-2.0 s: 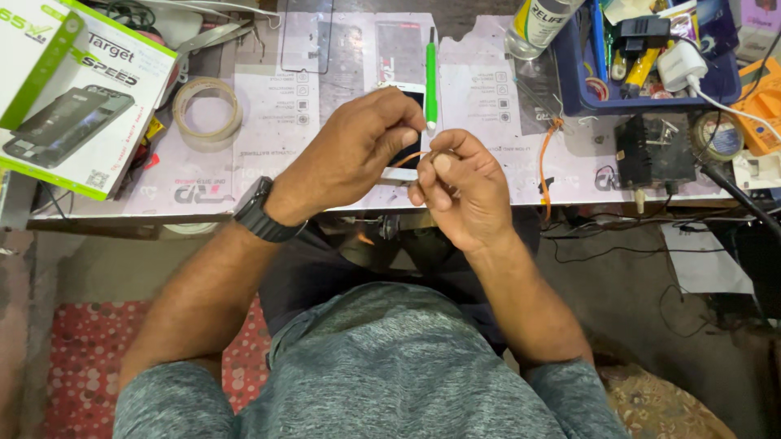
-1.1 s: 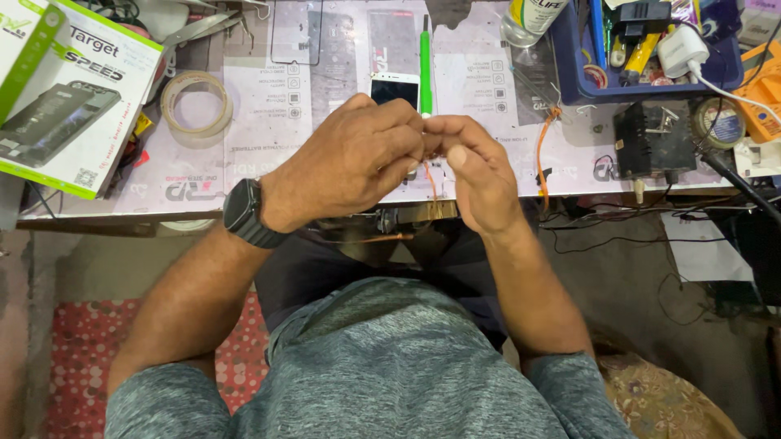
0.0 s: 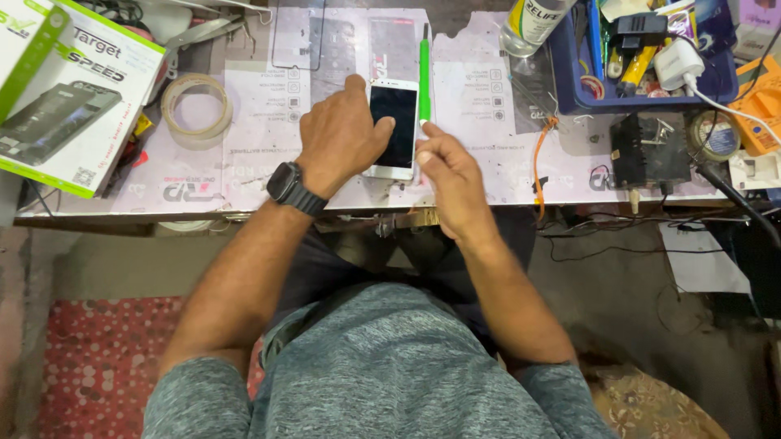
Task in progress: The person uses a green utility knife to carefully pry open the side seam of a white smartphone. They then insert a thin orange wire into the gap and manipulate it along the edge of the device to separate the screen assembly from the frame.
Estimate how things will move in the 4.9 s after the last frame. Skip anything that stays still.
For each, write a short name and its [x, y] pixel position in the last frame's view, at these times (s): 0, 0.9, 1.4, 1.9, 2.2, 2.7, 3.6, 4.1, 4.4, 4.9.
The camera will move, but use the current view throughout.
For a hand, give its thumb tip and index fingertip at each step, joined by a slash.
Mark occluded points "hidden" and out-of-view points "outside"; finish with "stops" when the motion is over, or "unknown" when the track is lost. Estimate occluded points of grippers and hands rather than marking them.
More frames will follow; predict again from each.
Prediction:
white and gold smartphone: [392, 129] [348, 66] [340, 48] [330, 41] [331, 42] [328, 25] [333, 15] [338, 31] stops
thin orange wire with metal pin: [421, 178] [394, 163] [381, 128] [375, 117] [377, 120] [409, 94] [408, 87] [403, 89] stops
left hand: [387, 124]/[355, 100] [347, 60]/[383, 43] [390, 95]/[379, 31] [396, 101]/[379, 37] [401, 110]/[381, 38] [402, 117]/[394, 29] [403, 106]/[388, 19] [406, 101]/[386, 32] stops
right hand: [424, 156]/[419, 156] [461, 84]/[454, 80] [412, 47]/[409, 36] [398, 56]/[397, 35] [398, 62]/[400, 45] [429, 43]/[435, 32] [418, 52]/[422, 34] [403, 56]/[408, 40] stops

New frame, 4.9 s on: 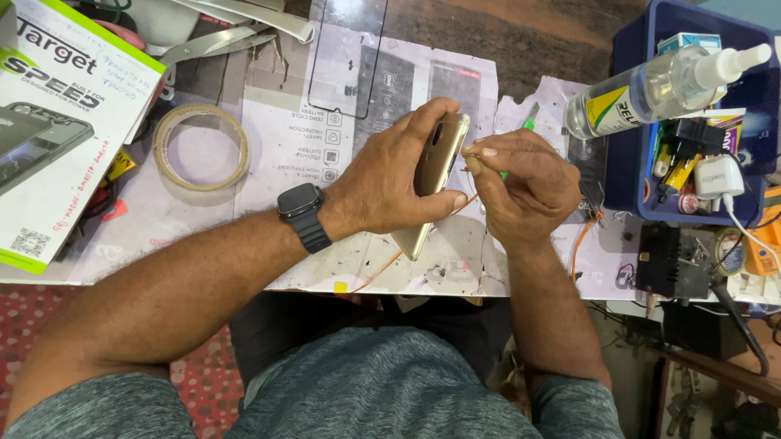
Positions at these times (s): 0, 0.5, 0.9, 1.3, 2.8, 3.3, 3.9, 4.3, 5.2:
thin orange wire with metal pin: [463, 209] [461, 208] [457, 210] [453, 212] [448, 216] stops
left hand: [458, 202]/[450, 99] [457, 197]/[448, 99] [458, 195]/[450, 105] [459, 194]/[449, 110] [459, 195]/[448, 114] stops
right hand: [471, 155]/[488, 157] [468, 151]/[480, 150] [470, 149]/[480, 148] [465, 147]/[475, 147] [463, 149]/[472, 145] [468, 150]/[476, 145] [468, 151]/[475, 145] [469, 149]/[474, 144] [476, 146]/[484, 144]

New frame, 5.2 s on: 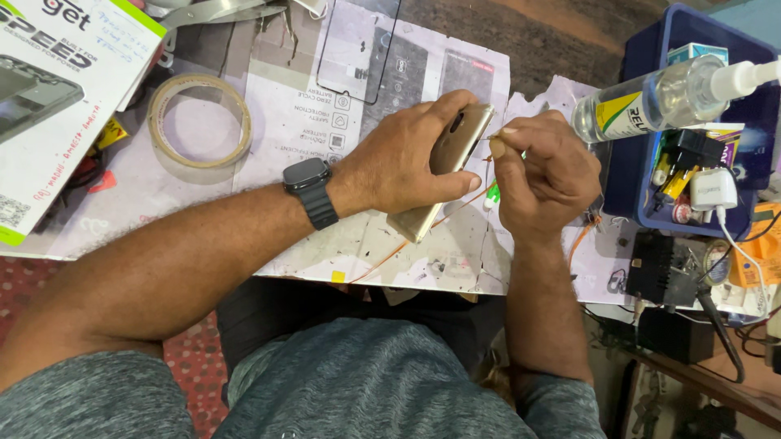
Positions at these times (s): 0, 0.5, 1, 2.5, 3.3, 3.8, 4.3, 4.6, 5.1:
right hand: [494, 137]/[505, 136] [490, 137]/[502, 135] [480, 136]/[493, 137] stops

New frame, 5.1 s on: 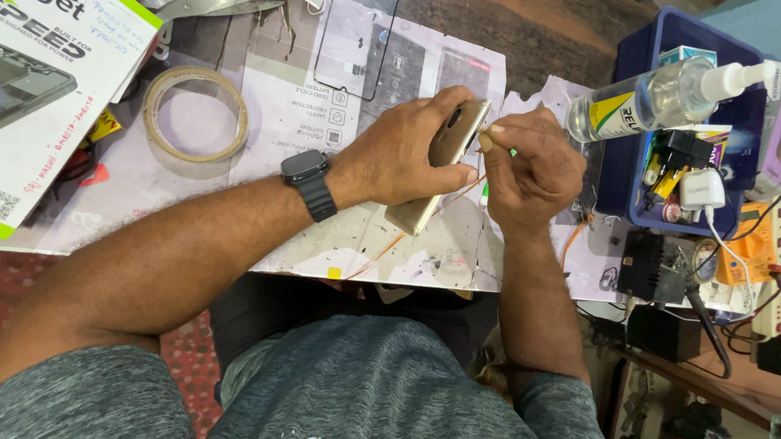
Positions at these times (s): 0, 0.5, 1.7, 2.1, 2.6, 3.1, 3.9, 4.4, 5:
white and gold smartphone: [443, 162] [442, 164] [443, 166] [447, 157] [458, 164] [460, 163] [449, 158] stops
thin orange wire with metal pin: [455, 199] [454, 200] [461, 203] [402, 245] [447, 222] [465, 219] [459, 196] stops
left hand: [469, 179]/[469, 108] [467, 180]/[469, 110] [463, 187]/[477, 89] [470, 180]/[480, 97] [489, 183]/[493, 105] [485, 184]/[492, 99] [476, 175]/[475, 102] stops
right hand: [479, 130]/[495, 135] [481, 131]/[496, 133] [489, 137]/[506, 140] [494, 133]/[507, 138] [506, 136]/[517, 137] [504, 143]/[521, 138] [490, 130]/[500, 132] [486, 128]/[503, 126] [489, 128]/[504, 125]

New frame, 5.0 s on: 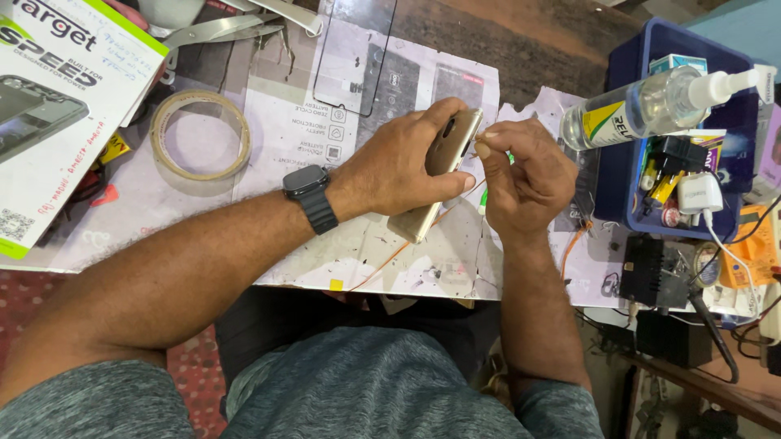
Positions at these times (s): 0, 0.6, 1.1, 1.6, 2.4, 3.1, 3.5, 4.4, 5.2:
thin orange wire with metal pin: [448, 211] [445, 213] [442, 210] [443, 226] [428, 250] [399, 249] [442, 208] stops
left hand: [467, 184]/[458, 112] [468, 185]/[463, 123] [464, 185]/[460, 121] [464, 187]/[458, 117] [457, 185]/[449, 87] [459, 179]/[445, 83] [462, 187]/[463, 109] [463, 187]/[462, 114] [463, 189]/[463, 122]
right hand: [476, 141]/[490, 138] [471, 143]/[486, 142] [473, 144]/[482, 142] [473, 145]/[488, 142] [467, 157]/[476, 150] [475, 146]/[486, 136] [473, 141]/[485, 138] [491, 139]/[502, 134] [478, 145]/[486, 143]

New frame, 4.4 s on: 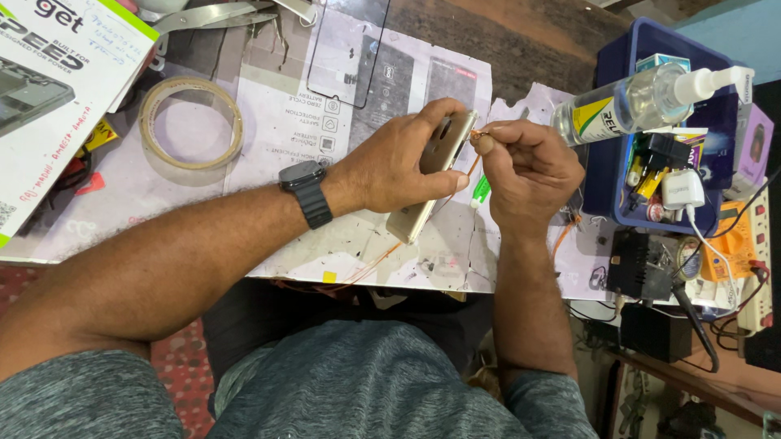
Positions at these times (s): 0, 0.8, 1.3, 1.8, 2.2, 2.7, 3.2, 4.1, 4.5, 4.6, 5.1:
thin orange wire with metal pin: [444, 204] [440, 208] [438, 211] [439, 212] [437, 213] [438, 211] [438, 211] [462, 158] [440, 202] [439, 200] [473, 166]
right hand: [488, 137]/[498, 132] [475, 143]/[484, 141] [475, 145]/[485, 143] [477, 142]/[483, 142] [475, 143]/[481, 142] [476, 144]/[482, 142] [477, 144]/[481, 141] [485, 136]/[494, 124] [535, 142]/[544, 114] [536, 143]/[545, 115] [487, 138]/[496, 124]

